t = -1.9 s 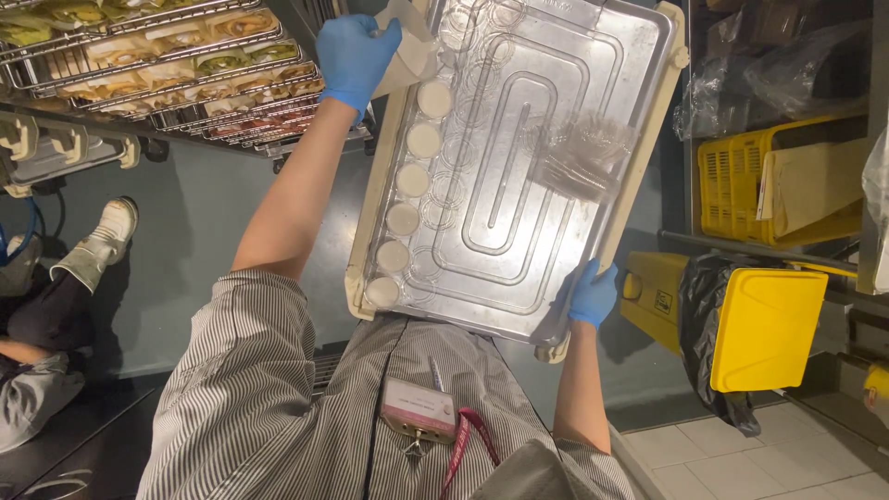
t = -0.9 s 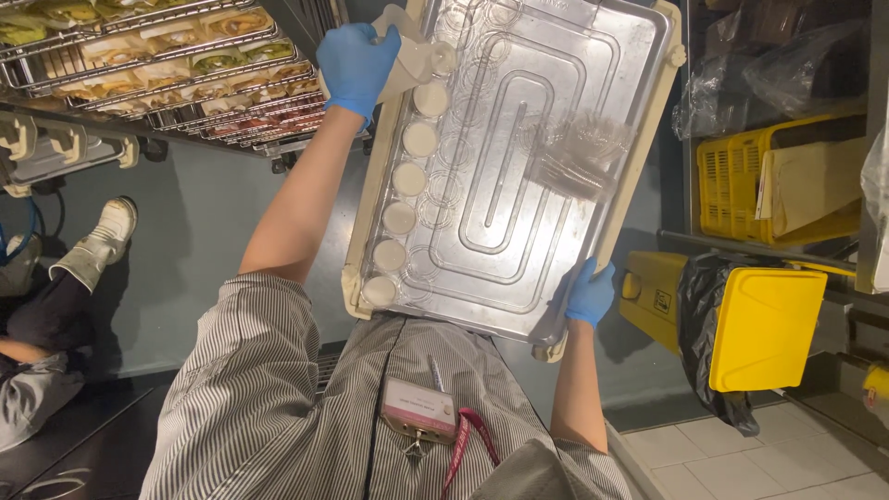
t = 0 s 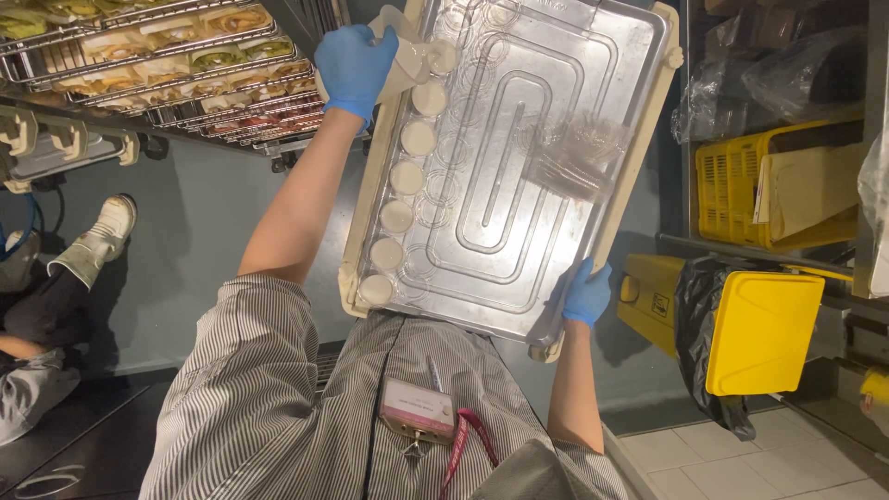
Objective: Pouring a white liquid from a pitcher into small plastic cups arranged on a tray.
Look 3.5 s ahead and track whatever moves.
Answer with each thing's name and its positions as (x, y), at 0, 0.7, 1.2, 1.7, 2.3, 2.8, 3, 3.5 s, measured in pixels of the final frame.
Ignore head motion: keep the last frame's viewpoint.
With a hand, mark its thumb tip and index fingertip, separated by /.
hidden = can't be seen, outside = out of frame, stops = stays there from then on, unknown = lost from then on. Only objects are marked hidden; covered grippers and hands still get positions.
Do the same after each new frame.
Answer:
translucent plastic pitcher: (400, 53) (396, 53) (400, 44) (422, 8) stops
left hand: (389, 28)/(375, 48) (389, 28)/(373, 47) (379, 9)/(362, 38) outside outside stops

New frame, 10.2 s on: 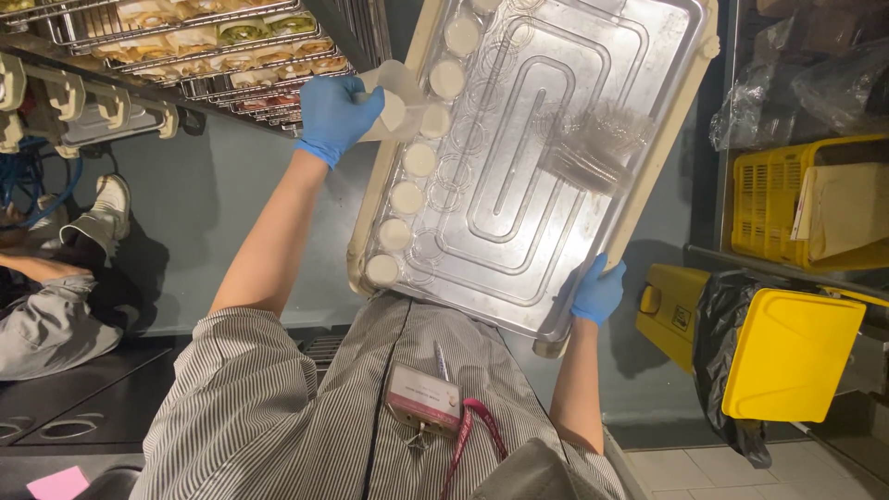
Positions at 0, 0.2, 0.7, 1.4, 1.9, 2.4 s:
translucent plastic pitcher: (388, 103) (391, 106) (395, 108) (366, 128) (367, 162) (377, 163)
left hand: (379, 90)/(361, 103) (383, 96)/(363, 109) (388, 99)/(368, 114) (343, 115)/(333, 136) (353, 153)/(338, 162) (368, 155)/(350, 169)

